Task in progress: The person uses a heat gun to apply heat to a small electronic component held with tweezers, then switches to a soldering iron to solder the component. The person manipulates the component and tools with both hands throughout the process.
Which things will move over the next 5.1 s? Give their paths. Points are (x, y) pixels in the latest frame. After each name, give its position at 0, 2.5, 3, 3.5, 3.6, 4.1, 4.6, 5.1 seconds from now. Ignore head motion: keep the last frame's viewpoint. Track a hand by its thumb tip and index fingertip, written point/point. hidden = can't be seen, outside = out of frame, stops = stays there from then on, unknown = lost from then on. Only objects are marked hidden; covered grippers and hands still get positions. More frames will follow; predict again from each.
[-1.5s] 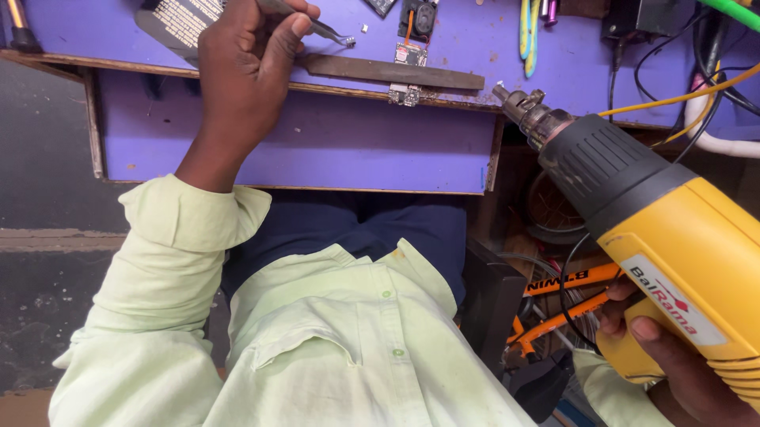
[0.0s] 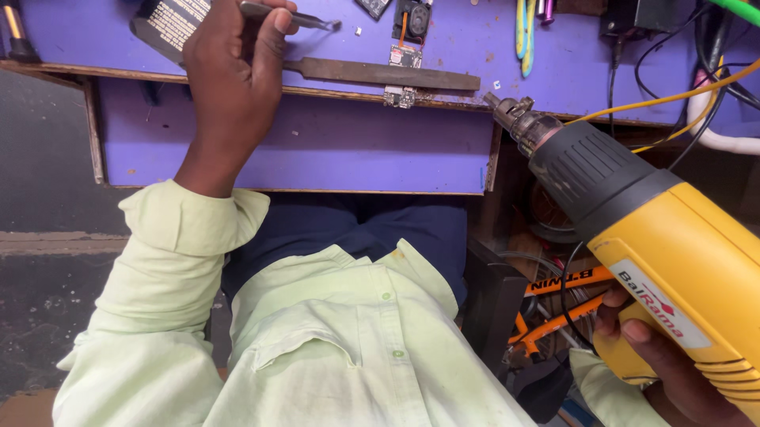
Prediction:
yellow and black heat gun: (659, 237) outside outside outside hidden hidden hidden hidden
curved metal tweezers: (289, 17) (234, 25) (241, 0) (226, 10) (225, 6) outside outside outside
tiny black electronic component: (336, 25) (304, 37) (311, 15) (295, 23) (289, 20) (303, 7) (332, 10) (336, 12)
left hand: (276, 19)/(277, 11) (238, 35)/(237, 32) (246, 8)/outside (226, 13)/outside (216, 9)/outside (235, 9)/outside (288, 0)/outside (292, 4)/outside
right hand: (627, 323)/(624, 290) outside outside outside (678, 154)/(731, 147) (396, 140)/(412, 133) (414, 126)/(427, 122) (406, 133)/(422, 128)

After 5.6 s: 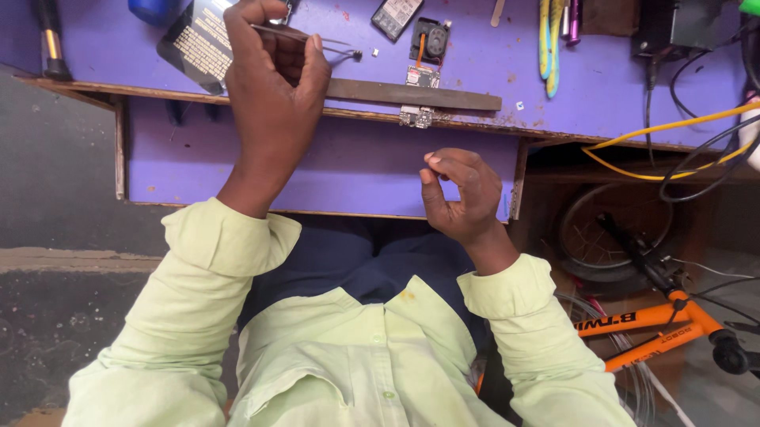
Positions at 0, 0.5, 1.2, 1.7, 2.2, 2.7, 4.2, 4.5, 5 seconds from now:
curved metal tweezers: (303, 37) (363, 100) (385, 120) (347, 88) (314, 50) (311, 52) (317, 55) stops
curved metal tweezers: (498, 11) (498, 11) (498, 11) (498, 11) (498, 11) hidden (413, 60) stops
tiny black electronic component: (357, 55) (420, 99) (408, 80) (400, 67) (363, 44) (357, 57) (364, 58) stops
left hand: (315, 39)/(281, 20) (378, 109)/(342, 75) (400, 129)/(367, 101) (363, 95)/(326, 67) (326, 54)/(288, 24) (325, 54)/(291, 20) (328, 57)/(293, 18) (327, 61)/(290, 18) (328, 61)/(293, 27)
right hand: (423, 167)/(438, 163) (420, 140)/(464, 96) (429, 120)/(449, 106) (440, 128)/(500, 52) (462, 54)/(482, 38) outside (425, 66)/(423, 56) (428, 67)/(425, 58) (433, 66)/(426, 58)

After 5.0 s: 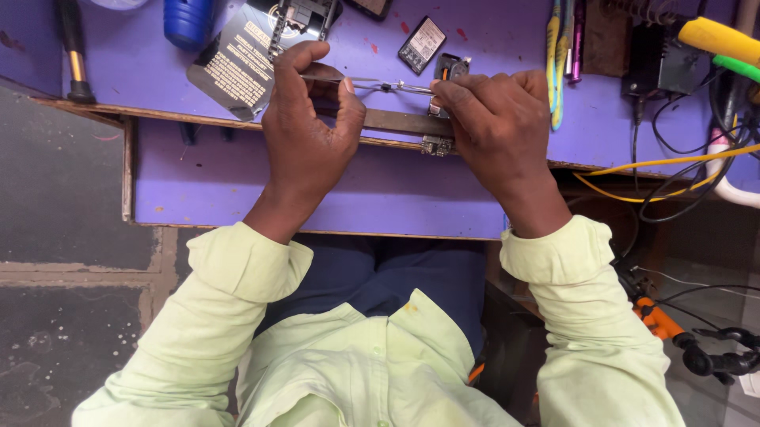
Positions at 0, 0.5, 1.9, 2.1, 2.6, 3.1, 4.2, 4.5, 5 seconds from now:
curved metal tweezers: (340, 81) (343, 82) (332, 75) (333, 72) (334, 74) (335, 73) (332, 71) (327, 67) (307, 65)
curved metal tweezers: (430, 91) (431, 94) (433, 98) (437, 94) (438, 94) (436, 92) (446, 87) (460, 85) (471, 51)
tiny black electronic component: (386, 87) (386, 85) (388, 86) (388, 82) (389, 85) (389, 87) (399, 107) stops
left hand: (349, 86)/(322, 54) (352, 87)/(328, 51) (313, 54)/(316, 62) (312, 54)/(318, 61) (313, 53)/(319, 61) (316, 55)/(322, 62) (302, 51)/(312, 61) (302, 50)/(310, 56) (274, 68)/(287, 64)
right hand: (447, 96)/(443, 90) (448, 100)/(442, 95) (457, 102)/(443, 99) (449, 100)/(450, 95) (445, 98)/(448, 88) (450, 95)/(450, 94) (457, 94)/(462, 84) (472, 95)/(477, 86) (469, 71)/(488, 57)

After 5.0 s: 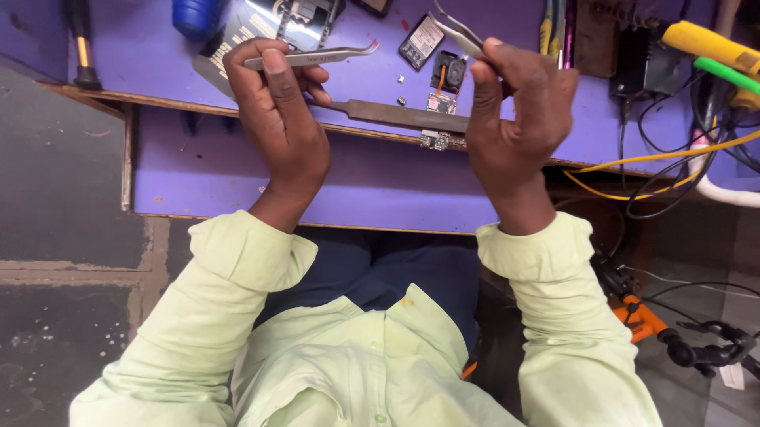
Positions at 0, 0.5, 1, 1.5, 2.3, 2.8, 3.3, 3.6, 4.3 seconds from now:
curved metal tweezers: (311, 57) (307, 59) (350, 99) (351, 91) (357, 101) (342, 84) (373, 112) (363, 106) (355, 95)
curved metal tweezers: (470, 44) (416, 71) (489, 142) (492, 187) stops
tiny black electronic component: (401, 101) (401, 101) (401, 101) (401, 101) (396, 105) (394, 93) (392, 94) (388, 90) (388, 87)
left hand: (279, 59)/(291, 56) (272, 61)/(287, 56) (342, 94)/(339, 93) (346, 80)/(339, 81) (349, 91)/(341, 93) (329, 81)/(327, 81) (379, 128)/(369, 117) (364, 111)/(354, 108) (350, 95)/(339, 95)
right hand: (468, 64)/(486, 51) (420, 77)/(423, 65) (486, 156)/(503, 146) (486, 195)/(498, 186) (491, 196)/(501, 186) stops

